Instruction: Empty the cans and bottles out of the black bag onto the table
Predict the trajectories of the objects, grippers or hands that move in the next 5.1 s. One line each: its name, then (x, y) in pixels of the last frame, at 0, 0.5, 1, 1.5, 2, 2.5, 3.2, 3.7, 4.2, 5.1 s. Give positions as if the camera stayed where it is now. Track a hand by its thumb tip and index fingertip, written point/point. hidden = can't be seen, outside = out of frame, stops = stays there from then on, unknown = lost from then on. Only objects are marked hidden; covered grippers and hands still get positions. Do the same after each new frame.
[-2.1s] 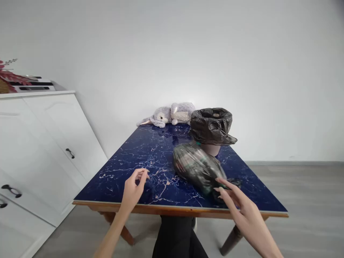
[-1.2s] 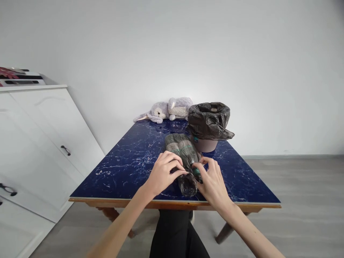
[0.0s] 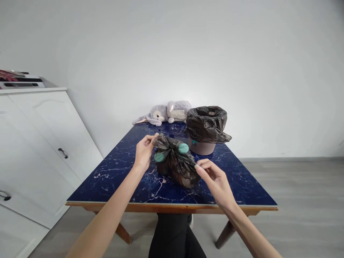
black plastic bag: (176, 161) (174, 164) (177, 169) (177, 168) (168, 177) (168, 179) (169, 172) (165, 177) (167, 175) (170, 175)
orange soda can: hidden hidden hidden hidden hidden hidden (152, 184) (121, 167) (116, 159) (115, 158)
left hand: (159, 137)/(157, 141) (158, 142)/(156, 146) (161, 168)/(159, 169) (141, 152)/(141, 152) (155, 203)/(163, 205) (161, 194)/(163, 205) (159, 191)/(160, 184) (124, 171)/(114, 161) (121, 155)/(108, 148) (168, 194)/(168, 188)
right hand: (197, 168)/(200, 174) (183, 181)/(186, 177) (176, 180)/(182, 177) unknown

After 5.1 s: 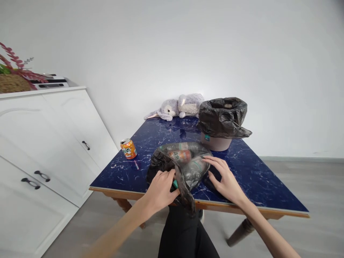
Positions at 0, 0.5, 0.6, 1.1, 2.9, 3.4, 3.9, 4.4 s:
black plastic bag: (180, 168) (172, 171) (167, 173) (166, 178) (172, 181) (170, 193) (173, 193) (188, 193)
clear water bottle with teal cap: (189, 173) (172, 172) (152, 172) (114, 155) (113, 151) stops
orange soda can: hidden hidden hidden hidden hidden (171, 167) (173, 169) (136, 174)
left hand: (178, 187)/(178, 181) (153, 170)/(153, 165) (135, 165)/(134, 162) (106, 139)/(102, 140) unknown
right hand: (210, 172)/(203, 161) (205, 175)/(199, 159) (202, 176)/(197, 163) (202, 174)/(199, 163) outside/(138, 229) (188, 174)/(189, 162) (189, 180)/(189, 167) (208, 176)/(207, 164)

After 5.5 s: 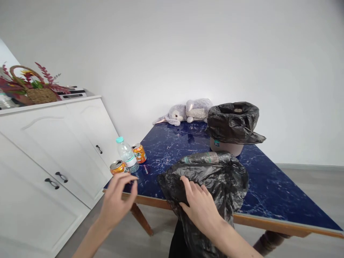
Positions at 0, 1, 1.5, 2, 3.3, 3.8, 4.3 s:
black plastic bag: (207, 186) (208, 196) (202, 199) (212, 200) (215, 193) (211, 194) (211, 190)
clear water bottle with teal cap: (207, 159) hidden hidden (198, 173) (145, 141) stops
left hand: (135, 182)/(135, 177) (192, 180)/(204, 175) unknown
right hand: (187, 203)/(180, 182) (198, 173)/(208, 163) (212, 159)/(207, 155) (225, 177)/(222, 163) (239, 187)/(234, 169) (230, 186)/(223, 173) (244, 223)/(229, 185)

